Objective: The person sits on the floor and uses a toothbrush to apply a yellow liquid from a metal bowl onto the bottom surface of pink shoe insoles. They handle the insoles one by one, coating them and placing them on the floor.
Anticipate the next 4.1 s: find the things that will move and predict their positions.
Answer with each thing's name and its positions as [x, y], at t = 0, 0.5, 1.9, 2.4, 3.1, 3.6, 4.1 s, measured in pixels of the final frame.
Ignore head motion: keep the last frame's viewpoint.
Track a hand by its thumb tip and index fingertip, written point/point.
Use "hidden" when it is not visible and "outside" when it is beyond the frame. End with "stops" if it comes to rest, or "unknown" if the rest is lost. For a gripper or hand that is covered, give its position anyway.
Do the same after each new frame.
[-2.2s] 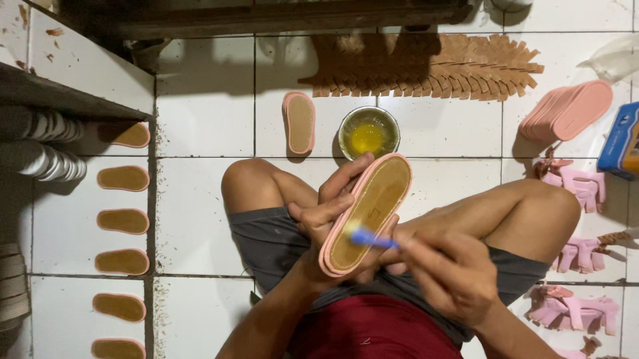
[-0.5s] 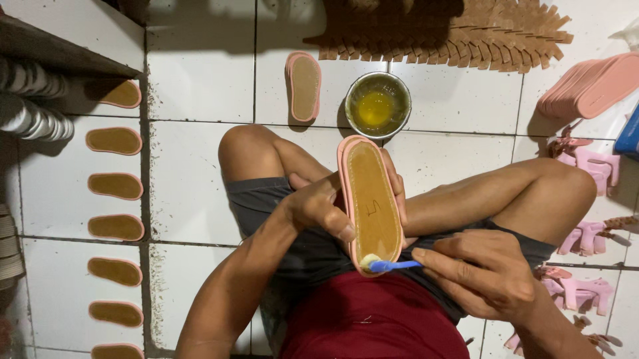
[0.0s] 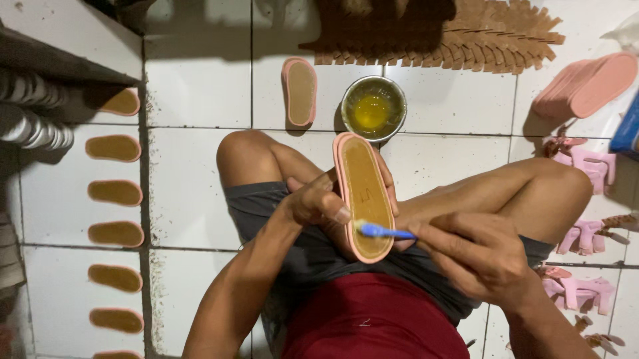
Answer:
blue toothbrush: [389, 233] [400, 201] [459, 184] [423, 178] [414, 174] [426, 155] [414, 136]
pink-edged tan insole: [365, 198] [361, 218] [333, 188] [315, 196] [323, 155] [187, 42] [176, 10]
pink-edged tan insole: hidden hidden hidden hidden [293, 156] [189, 69] [198, 67]
left hand: [343, 215]/[388, 184] [392, 233]/[341, 189] [371, 203]/[314, 166] [351, 205]/[315, 158] [308, 172]/[326, 146] [191, 44]/[187, 49] [197, 45]/[192, 50]
right hand: [427, 244]/[418, 224] [431, 225]/[430, 200] [475, 211]/[467, 193] [445, 205]/[436, 184] [435, 194]/[427, 174] [447, 175]/[438, 166] [432, 156]/[428, 146]

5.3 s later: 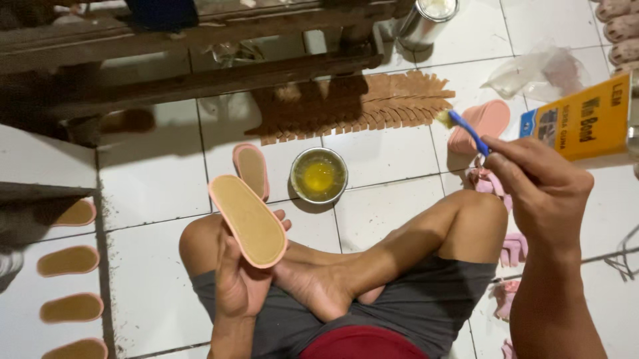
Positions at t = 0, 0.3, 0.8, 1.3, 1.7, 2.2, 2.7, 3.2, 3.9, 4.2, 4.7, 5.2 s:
blue toothbrush: [471, 134] [400, 193] [372, 210] [361, 218] [364, 287] [375, 237] [362, 250] [350, 281] [358, 268] [356, 263] [361, 302] [359, 306]
pink-edged tan insole: [248, 220] [302, 231] [307, 234] [340, 251] [340, 243] [320, 256] [340, 256] [344, 244] [345, 303] [345, 302] [334, 264] [334, 255]
left hand: [229, 239]/[247, 199] [286, 255]/[290, 199] [286, 252]/[300, 203] [314, 267]/[332, 216] [315, 266]/[328, 205] [351, 281]/[315, 222] [359, 263]/[339, 218] [366, 249]/[344, 212] [326, 344]/[366, 294] [323, 335]/[367, 273] [315, 295]/[356, 246] [314, 275]/[357, 240]
right hand: [495, 159]/[495, 140] [427, 203]/[422, 183] [397, 222]/[390, 203] [388, 231]/[378, 211] [401, 287]/[386, 267] [404, 251]/[402, 229] [390, 260]/[384, 239] [379, 288]/[374, 268] [393, 275]/[383, 256] [387, 274]/[379, 255] [397, 304]/[382, 283] [398, 301]/[383, 280]

